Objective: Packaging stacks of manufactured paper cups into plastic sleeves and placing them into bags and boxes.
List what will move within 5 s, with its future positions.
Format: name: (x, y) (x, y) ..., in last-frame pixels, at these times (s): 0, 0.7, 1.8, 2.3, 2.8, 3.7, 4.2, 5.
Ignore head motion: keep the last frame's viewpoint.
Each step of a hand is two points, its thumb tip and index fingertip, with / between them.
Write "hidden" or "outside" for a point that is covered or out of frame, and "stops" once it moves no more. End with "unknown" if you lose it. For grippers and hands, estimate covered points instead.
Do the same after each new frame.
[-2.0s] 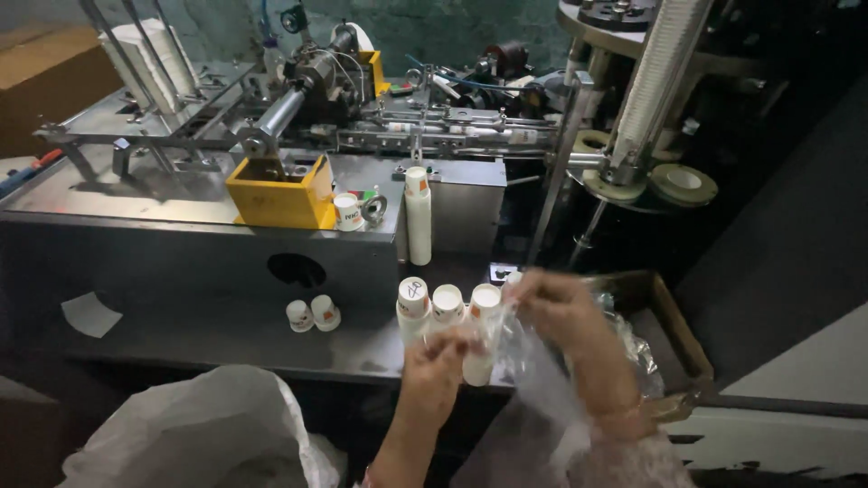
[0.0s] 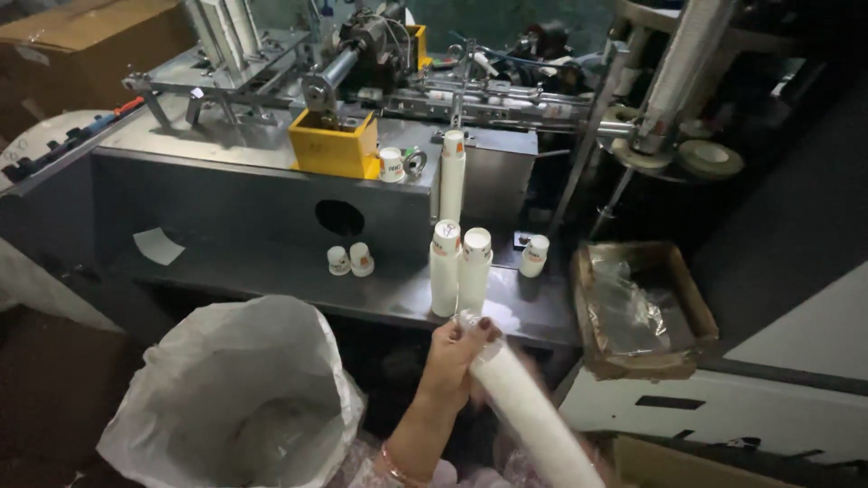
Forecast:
clear plastic sleeve: (522, 400) (526, 400) (498, 421) (531, 408) (541, 430) hidden hidden hidden
stack of paper cups: (532, 418) (531, 418) (492, 445) (512, 445) (534, 434) hidden hidden hidden
left hand: (481, 328)/(487, 330) (535, 382)/(513, 377) (502, 379)/(512, 368) (536, 411)/(535, 415) (548, 401)/(551, 399) unknown
right hand: (515, 333)/(509, 344) (536, 428)/(540, 412) (547, 382)/(550, 357) (586, 332)/(588, 329) (546, 415)/(539, 409) unknown

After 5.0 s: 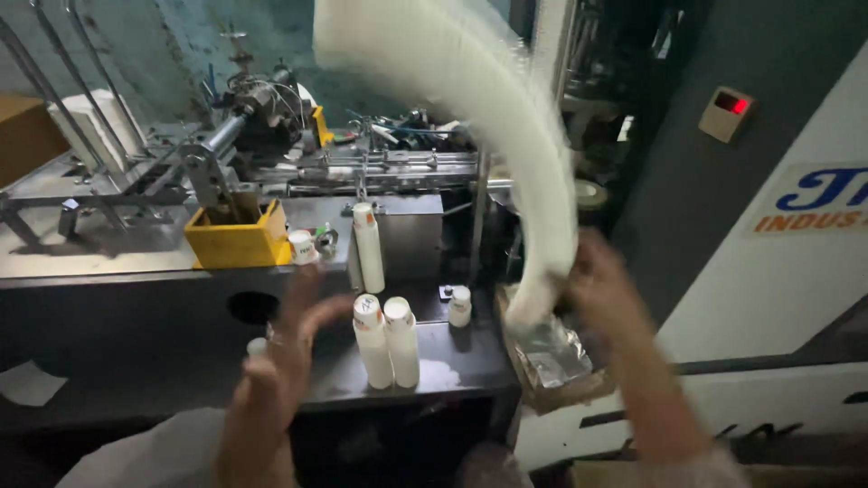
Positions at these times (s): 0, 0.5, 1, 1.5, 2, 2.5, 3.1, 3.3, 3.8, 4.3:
long stack of paper cups: (515, 122) (400, 477) (472, 318) (484, 330) (474, 316) (456, 308) stops
left hand: (246, 368)/(299, 275) (364, 440)/(369, 374) (399, 450)/(390, 422) (453, 395)/(432, 371) (436, 393)/(432, 402) (422, 392)/(421, 379) (420, 367)/(421, 350) (422, 368)/(424, 349) (418, 376)/(419, 358) (421, 368)/(425, 348)
right hand: (546, 270)/(551, 237) outside/(474, 471) (533, 299)/(530, 273) (457, 360)/(444, 310) (443, 341)/(446, 306) (441, 342)/(442, 309) (435, 343)/(439, 314) (437, 344)/(440, 312) (443, 335)/(445, 302) (437, 342)/(441, 312)

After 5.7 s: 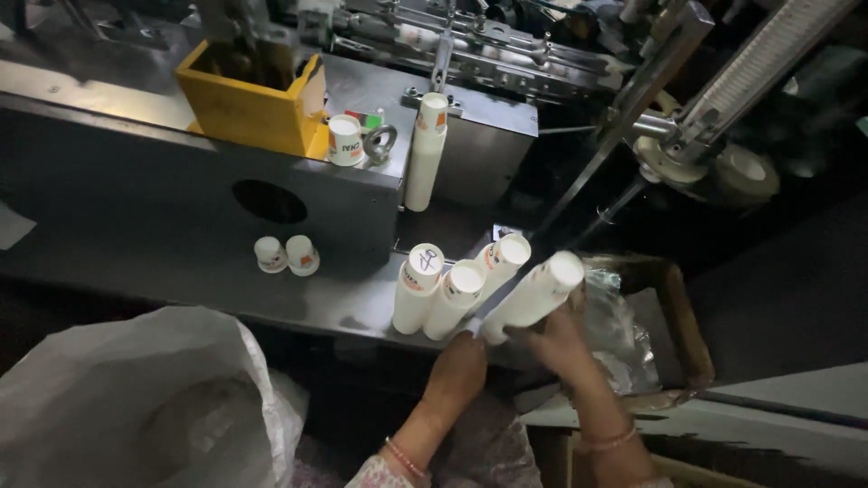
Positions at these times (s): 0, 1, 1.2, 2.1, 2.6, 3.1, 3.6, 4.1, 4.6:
long stack of paper cups: (532, 298) (508, 310) (500, 311) (488, 289) stops
stack of paper cups: (426, 152) (426, 152) (426, 152) (426, 152) (426, 152) (455, 154) (653, 194) (493, 329) (484, 313)
few nested paper cups: hidden hidden hidden (482, 107) (427, 117) hidden hidden hidden hidden
left hand: (481, 348)/(480, 348) (459, 344)/(465, 330) (474, 342)/(483, 319) (461, 365)/(461, 363) unknown
right hand: (509, 327)/(527, 293) (522, 338)/(522, 317) (519, 322)/(527, 273) (477, 124)/(489, 91) (413, 145)/(424, 115) (443, 188)/(444, 165) (585, 256)/(591, 224) (472, 361)/(472, 329) (465, 354)/(464, 320)

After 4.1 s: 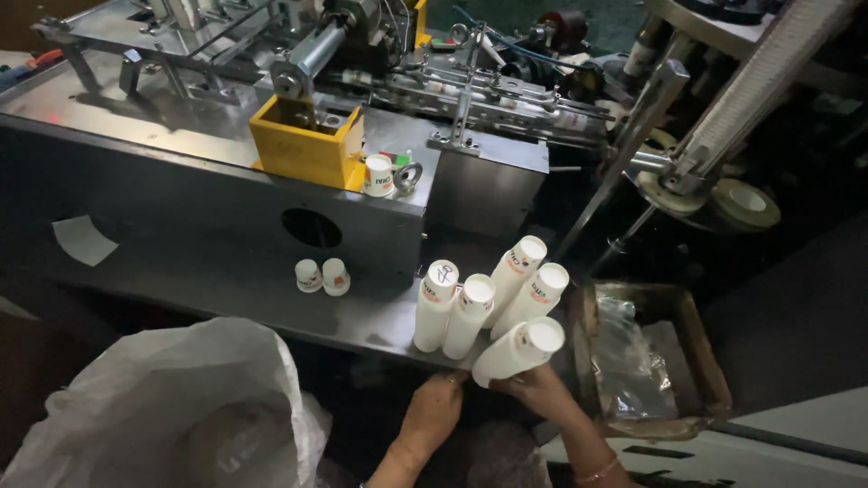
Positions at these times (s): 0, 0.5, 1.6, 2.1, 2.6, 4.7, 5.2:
stack of paper cups: (515, 352) (507, 336) (505, 332) (503, 320) stops
short stack of paper cups: hidden hidden (511, 317) (537, 312) (546, 337) hidden hidden
left hand: (454, 384)/(467, 376) (455, 381)/(463, 382) (502, 360)/(514, 341) (502, 359)/(513, 346) (473, 411)/(485, 393) unknown
right hand: (495, 384)/(495, 354) (489, 376)/(487, 345) (535, 343)/(534, 301) (570, 340)/(565, 291) (538, 342)/(554, 325) (88, 445)/(85, 444) (111, 403)/(108, 403)

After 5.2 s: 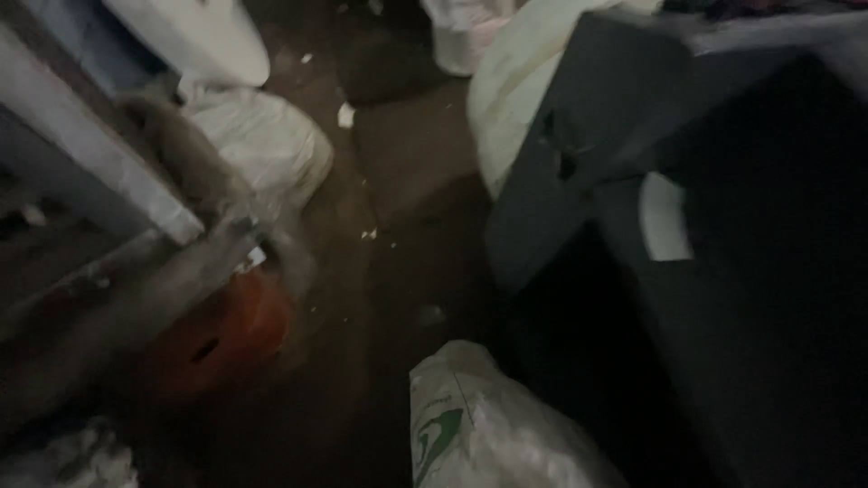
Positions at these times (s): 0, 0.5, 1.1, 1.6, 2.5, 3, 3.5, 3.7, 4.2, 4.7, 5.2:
clear plastic sleeve: hidden (581, 479) outside outside outside outside outside outside outside outside outside
right hand: (495, 313)/(489, 305) outside/(629, 472) outside outside outside outside outside outside outside outside outside

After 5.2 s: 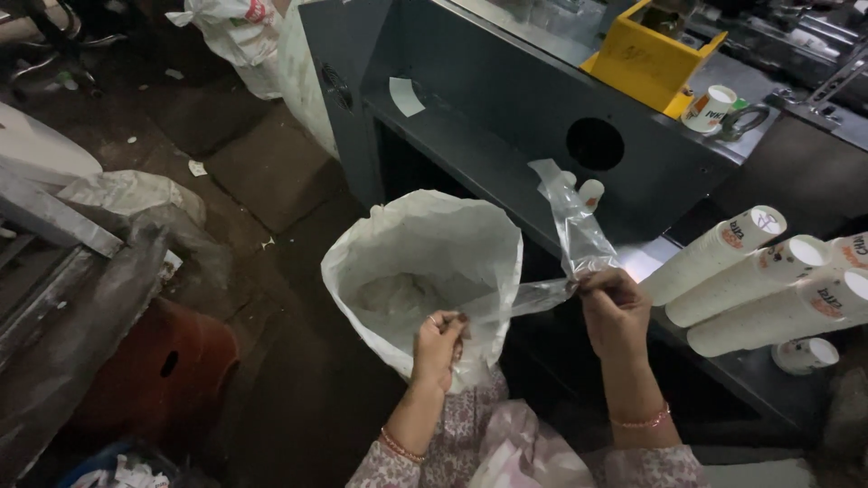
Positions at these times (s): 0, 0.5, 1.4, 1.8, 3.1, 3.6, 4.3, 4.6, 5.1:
stack of paper cups: (777, 316) (777, 316) (777, 316) (777, 316) (777, 316) (777, 316) (777, 316) (746, 344) (689, 445)
clear plastic sleeve: (570, 258) (544, 304) (491, 318) (464, 307) outside outside (844, 415) outside (691, 437)
left hand: (464, 318)/(462, 321) (415, 274)/(429, 291) (443, 278)/(444, 281) (362, 241)/(365, 252) (701, 380)/(712, 379) (763, 466)/(755, 461) (727, 305)/(723, 305) (706, 321)/(706, 321) (676, 376)/(685, 367)
right hand: (588, 290)/(591, 284) (569, 333)/(564, 332) (551, 375)/(544, 369) (545, 369)/(539, 371) (766, 414)/(739, 421) (745, 366)/(758, 376) (867, 290)/outside (790, 329)/(803, 317) (747, 376)/(749, 374)

